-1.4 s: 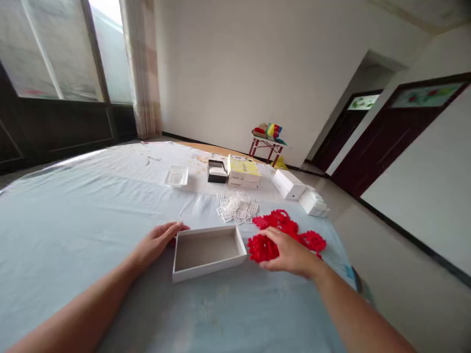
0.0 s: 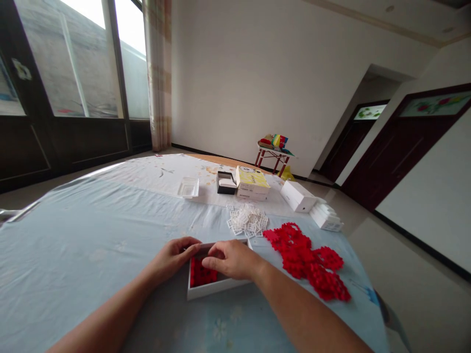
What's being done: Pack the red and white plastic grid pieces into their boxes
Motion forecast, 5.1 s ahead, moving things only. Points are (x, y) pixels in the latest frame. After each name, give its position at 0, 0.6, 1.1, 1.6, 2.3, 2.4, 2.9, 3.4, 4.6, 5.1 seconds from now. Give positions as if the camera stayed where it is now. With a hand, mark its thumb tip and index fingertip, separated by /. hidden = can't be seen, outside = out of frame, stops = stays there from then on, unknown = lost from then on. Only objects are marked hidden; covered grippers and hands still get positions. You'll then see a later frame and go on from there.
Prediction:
stack of red solid-topped grid pieces: hidden hidden hidden hidden hidden hidden (273, 234) (280, 239) (286, 246) (282, 243)
right hand: (204, 263)/(209, 262) (207, 253)/(216, 257) (207, 258)/(208, 271) (217, 254)/(224, 260) (249, 231)/(245, 228) (270, 228)/(267, 225) (268, 236)/(275, 232) (274, 244)/(283, 238) (292, 262)/(275, 241) (284, 248)/(277, 232)

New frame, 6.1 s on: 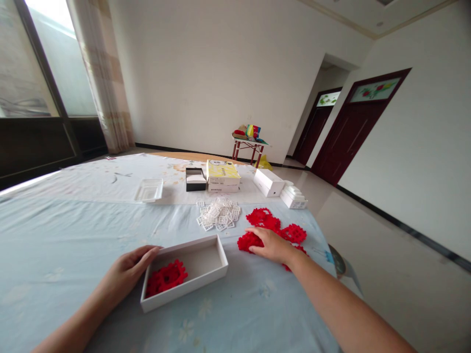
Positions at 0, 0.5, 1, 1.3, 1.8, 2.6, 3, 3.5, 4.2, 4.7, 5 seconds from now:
stack of red solid-topped grid pieces: (249, 241) (246, 241) (248, 246) (249, 247) (248, 247) (200, 258) (196, 259) (197, 265) (199, 264) stops
left hand: (160, 251)/(164, 253) (158, 252)/(163, 253) (159, 252)/(164, 253) (159, 253)/(163, 254) (160, 252)/(165, 253) (161, 250)/(165, 258) (161, 251)/(166, 260) (160, 250)/(166, 252) (178, 281)/(179, 291) (176, 279)/(178, 282) (171, 274)/(174, 276)
right hand: (251, 249)/(244, 231) (243, 251)/(239, 236) (246, 253)/(246, 232) (249, 255)/(245, 234) (245, 253)/(243, 237) (210, 264)/(197, 251) (204, 269)/(190, 254) (206, 262)/(199, 262) (202, 260)/(198, 255) (204, 271)/(206, 260) (205, 271)/(208, 262)

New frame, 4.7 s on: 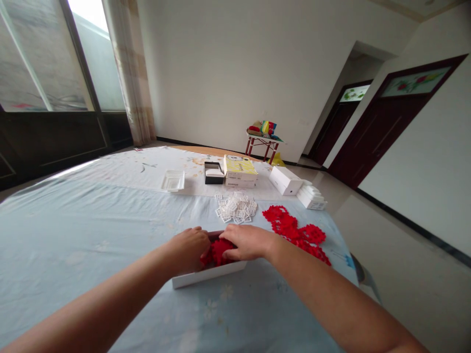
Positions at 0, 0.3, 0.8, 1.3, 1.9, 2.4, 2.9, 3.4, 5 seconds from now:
white rectangular open box: (209, 260) (209, 260) (209, 260) (209, 260) (209, 260) (209, 260) (209, 260) (215, 251) (213, 248)
stack of red open-centred grid pieces: (200, 260) (193, 258) (190, 259) (192, 259) (189, 263) (199, 253) stops
stack of red solid-topped grid pieces: (223, 251) (224, 251) (221, 251) (216, 253) (213, 257) (219, 255) (219, 255) (221, 250) (220, 245)
left hand: (201, 261)/(203, 265) (197, 256)/(200, 259) (193, 255)/(193, 255) (193, 252)/(200, 250) (190, 254)/(197, 255) (184, 243)/(188, 226) unknown
right hand: (225, 258)/(226, 248) (226, 257)/(228, 250) (223, 261)/(218, 242) (219, 261)/(217, 246) (218, 255)/(209, 243) (264, 222)/(259, 215) (248, 240)/(237, 231) (225, 240)/(219, 240) (320, 272)/(306, 239)

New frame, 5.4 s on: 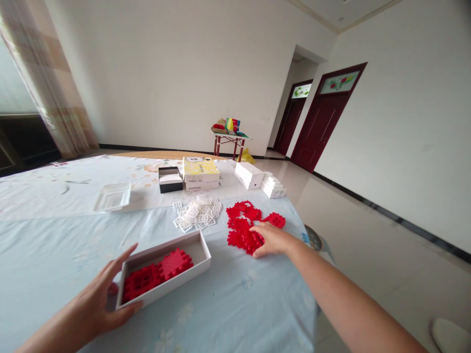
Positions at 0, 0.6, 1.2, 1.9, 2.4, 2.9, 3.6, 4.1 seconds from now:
thick stack of red grid pieces: (255, 240) (253, 241) (253, 232) (242, 240) (246, 238) (241, 238) (171, 244) (136, 258)
left hand: (139, 289)/(134, 247) (139, 290)/(135, 248) (139, 290)/(137, 248) (138, 290)/(138, 250) (139, 292)/(139, 250) (138, 294)/(139, 249) (134, 286)/(136, 249) (149, 256)/(147, 260)
right hand: (256, 259)/(249, 231) (265, 257)/(250, 229) (253, 242)/(248, 219) (246, 256)/(233, 231) (250, 251)/(241, 231) (243, 251)/(236, 230) (173, 269)/(163, 234) (141, 275)/(134, 239)

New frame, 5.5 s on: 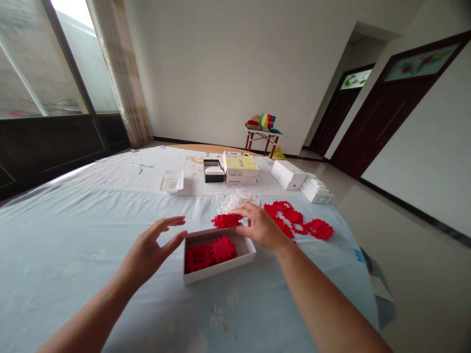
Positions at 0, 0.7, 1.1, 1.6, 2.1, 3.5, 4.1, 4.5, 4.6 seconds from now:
thick stack of red grid pieces: (227, 221) (234, 232) (236, 235) (235, 232) (233, 236) (236, 238) (233, 235) stops
left hand: (186, 235)/(184, 222) (221, 273)/(224, 260) (224, 269)/(224, 261) (246, 270)/(244, 249) (242, 268)/(242, 251) (236, 263)/(238, 259) (223, 246)/(225, 244) stops
right hand: (233, 230)/(225, 216) (242, 238)/(236, 231) (241, 243)/(239, 237) (239, 239)/(234, 229) (241, 242)/(231, 233) (236, 249)/(232, 234) (234, 247)/(234, 232) (234, 242)/(235, 233) (235, 242)/(235, 234)

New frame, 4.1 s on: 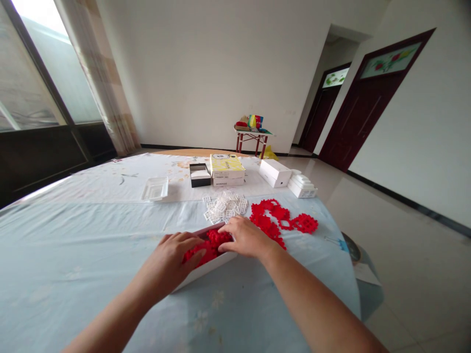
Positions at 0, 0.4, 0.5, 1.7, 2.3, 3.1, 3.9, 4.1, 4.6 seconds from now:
left hand: (204, 251)/(209, 249) (208, 254)/(213, 251) (207, 254)/(211, 251) (182, 235)/(179, 233) (180, 242)/(179, 240) (173, 239)/(174, 237) (174, 241)/(177, 239) stops
right hand: (219, 251)/(219, 236) (219, 245)/(219, 236) (219, 245)/(220, 237) (227, 241)/(224, 238) (215, 239)/(212, 234) (262, 224)/(259, 213) (268, 218)/(263, 214) (267, 239)/(261, 231) (261, 239)/(255, 219)

